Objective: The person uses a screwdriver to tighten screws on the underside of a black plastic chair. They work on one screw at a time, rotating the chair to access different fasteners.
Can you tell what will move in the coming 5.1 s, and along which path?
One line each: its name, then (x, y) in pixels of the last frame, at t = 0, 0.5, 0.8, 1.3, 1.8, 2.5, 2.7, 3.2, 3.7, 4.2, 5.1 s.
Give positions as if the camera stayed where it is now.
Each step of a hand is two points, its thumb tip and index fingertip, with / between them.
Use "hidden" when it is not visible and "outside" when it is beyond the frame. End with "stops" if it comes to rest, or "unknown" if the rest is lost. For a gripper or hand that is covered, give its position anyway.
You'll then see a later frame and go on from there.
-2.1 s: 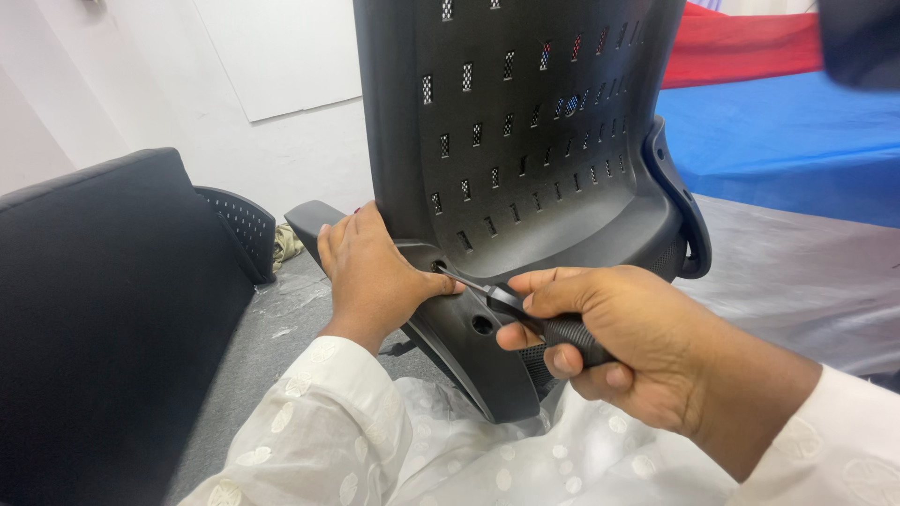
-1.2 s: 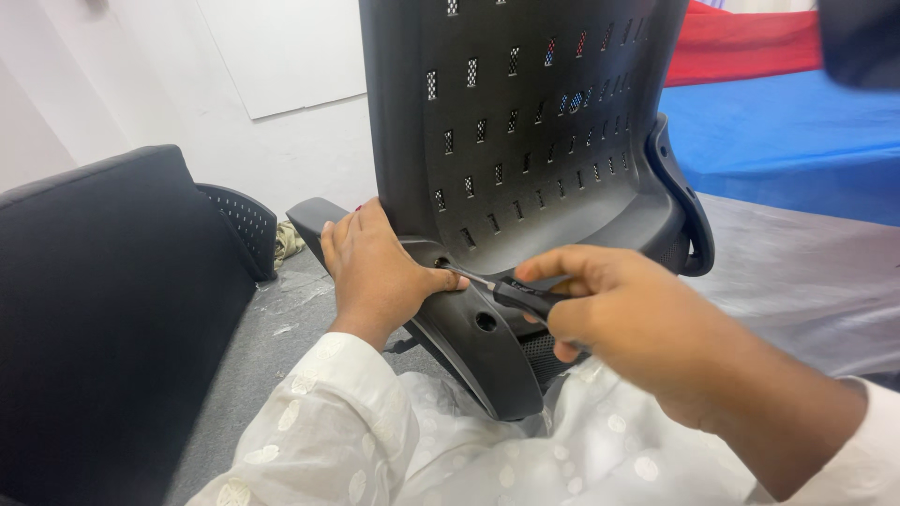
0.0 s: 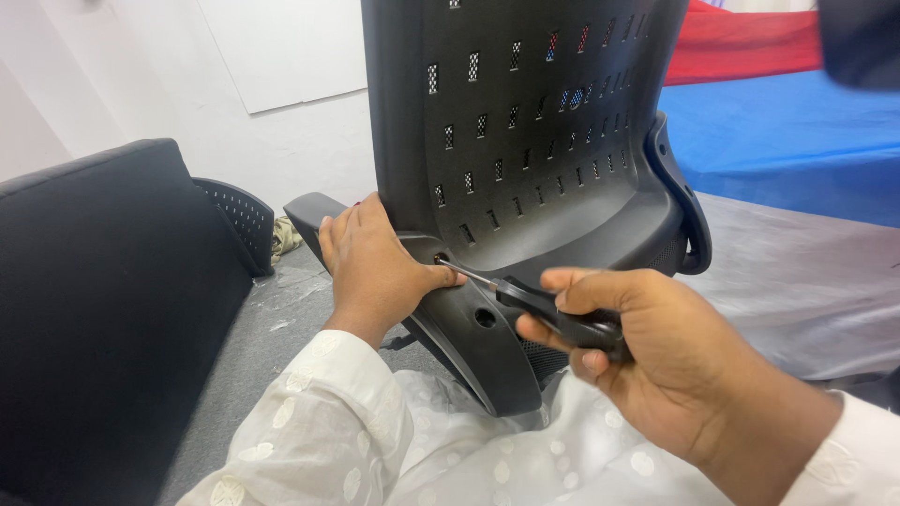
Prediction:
black-handled screwdriver: (543, 305) (520, 308) (533, 305) (529, 306) (528, 313) (537, 298) (528, 291) (556, 298) (519, 302) (541, 303) (529, 300)
right hand: (571, 300)/(555, 288) (558, 345)/(515, 296) (553, 327)/(528, 282) (530, 340)/(495, 293) (531, 351)/(512, 281) (558, 312)/(535, 287) (588, 328)/(521, 277) (605, 284)/(581, 296) (562, 337)/(523, 284) (567, 308)/(541, 291) (545, 327)/(507, 287)

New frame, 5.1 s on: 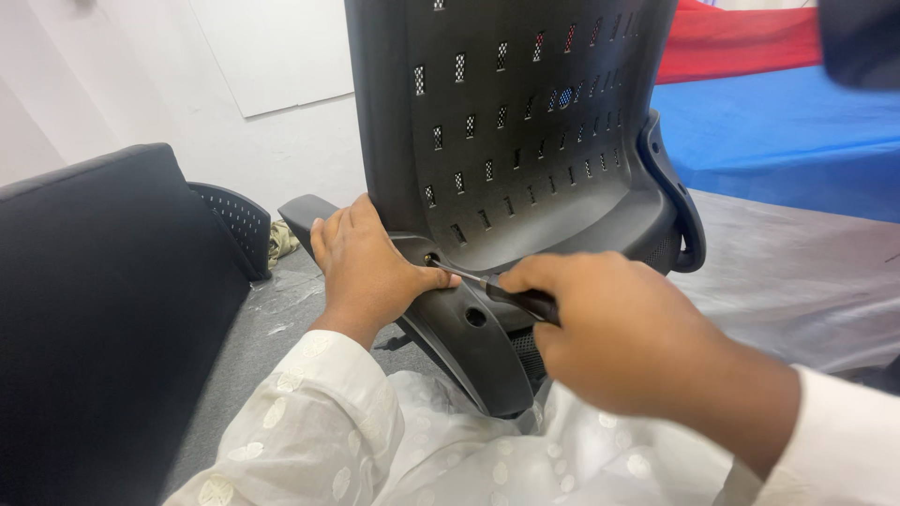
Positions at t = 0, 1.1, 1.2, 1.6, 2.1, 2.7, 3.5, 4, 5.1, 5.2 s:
black-handled screwdriver: (523, 298) (526, 308) (527, 307) (539, 302) (543, 298) (525, 307) stops
right hand: (540, 325)/(501, 286) (554, 334)/(515, 293) (551, 338)/(517, 296) (549, 288)/(528, 295) (561, 277)/(537, 297) (543, 333)/(510, 291) (561, 289)/(534, 285) (559, 331)/(528, 293) (559, 342)/(534, 303) (545, 330)/(521, 283)

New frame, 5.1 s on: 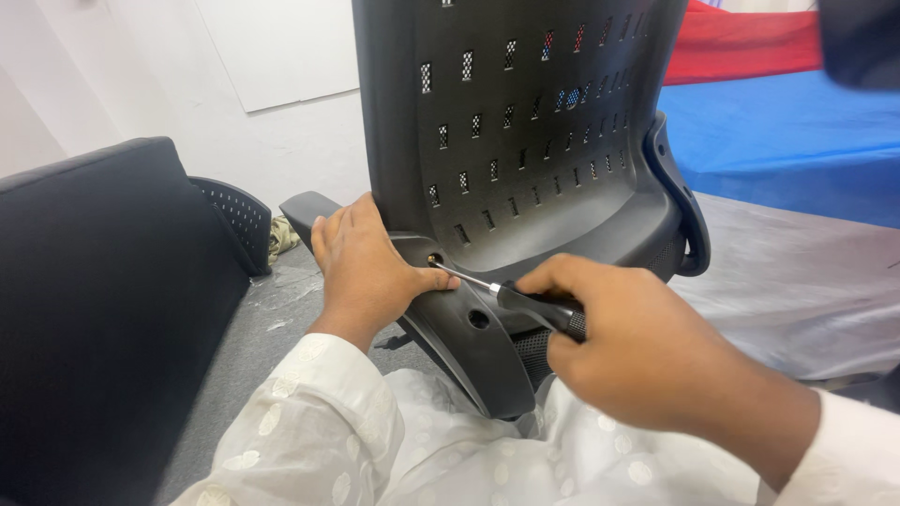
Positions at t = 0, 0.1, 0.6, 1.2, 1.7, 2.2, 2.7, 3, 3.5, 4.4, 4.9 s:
black-handled screwdriver: (532, 304) (534, 301) (540, 302) (540, 307) (526, 313) (556, 304) (546, 302) (537, 301) (555, 291) (545, 298) (545, 286)
right hand: (562, 342)/(537, 302) (548, 330)/(525, 282) (574, 309)/(548, 294) (556, 302)/(530, 297) (549, 351)/(520, 307) (602, 288)/(569, 310) (579, 295)/(565, 306) (574, 329)/(533, 279) (608, 267)/(594, 282) (582, 288)/(560, 300) (580, 337)/(556, 262)

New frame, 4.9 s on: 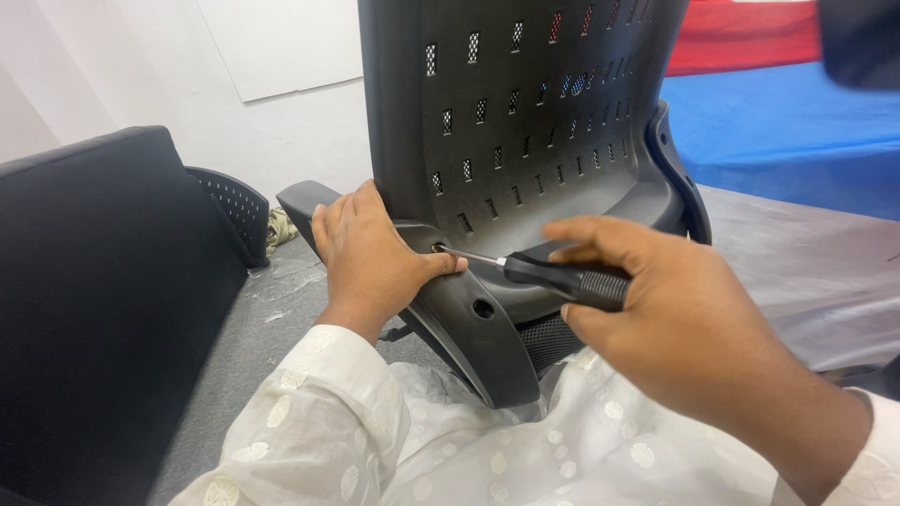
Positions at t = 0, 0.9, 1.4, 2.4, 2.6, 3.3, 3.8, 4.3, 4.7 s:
black-handled screwdriver: (548, 274) (553, 281) (551, 287) (547, 285) (557, 288) (535, 278) (546, 287) (555, 313) (556, 300)
right hand: (583, 325)/(560, 251) (607, 250)/(572, 286) (560, 314)/(544, 264) (564, 313)/(544, 260) (568, 323)/(586, 282) (565, 295)/(536, 257) (577, 288)/(591, 317) (600, 294)/(570, 352) (592, 279)/(568, 329)

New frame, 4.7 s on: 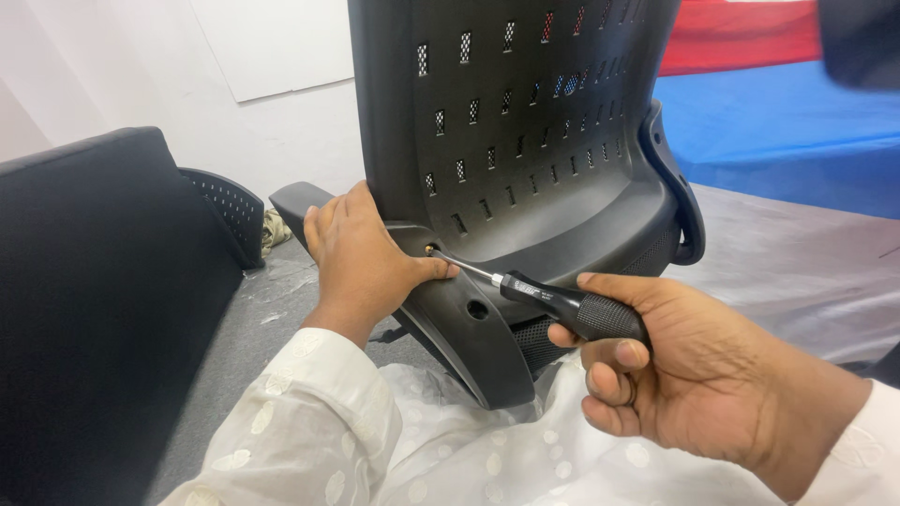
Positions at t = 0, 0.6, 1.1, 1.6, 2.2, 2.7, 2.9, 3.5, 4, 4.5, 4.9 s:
black-handled screwdriver: (551, 301) (536, 275) (541, 276) (542, 287) (541, 282) (544, 286) (541, 286) (546, 272) (540, 281) (544, 301) (542, 305)
right hand: (588, 280)/(564, 331) (545, 304)/(549, 256) (549, 287)/(565, 305) (570, 326)/(566, 267) (568, 284)/(574, 303) (565, 316)/(552, 258) (560, 314)/(579, 269) (557, 299)/(562, 237) (560, 312)/(559, 260) (550, 333)/(586, 317) (550, 334)/(578, 320)

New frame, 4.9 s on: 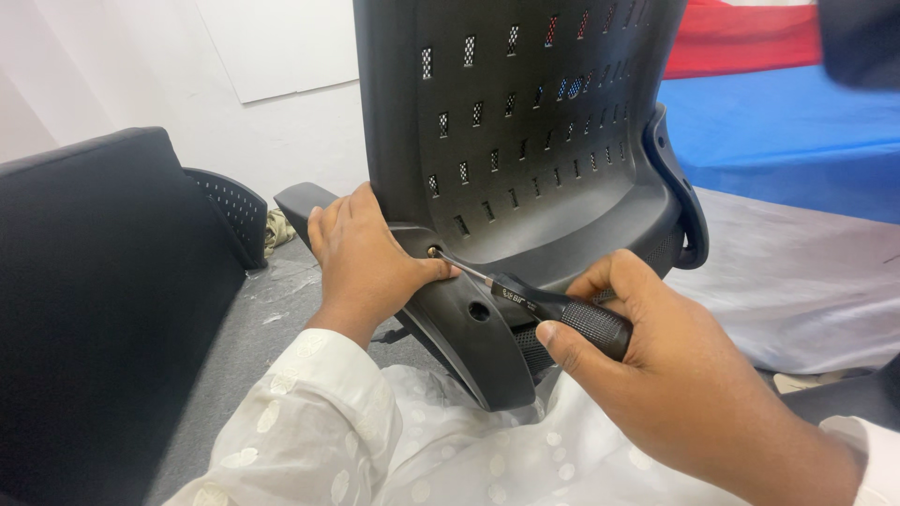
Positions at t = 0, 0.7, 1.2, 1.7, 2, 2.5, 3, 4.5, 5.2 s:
black-handled screwdriver: (544, 305) (536, 277) (544, 291) (542, 309) (536, 305) (531, 305) (540, 301) (558, 284) (542, 296)
right hand: (553, 334)/(580, 321) (580, 298)/(538, 270) (561, 306)/(560, 298) (565, 306)/(541, 331) (553, 318)/(538, 327) (560, 339)/(526, 275) (555, 336)/(529, 296) (568, 321)/(585, 261) (574, 334)/(568, 306)

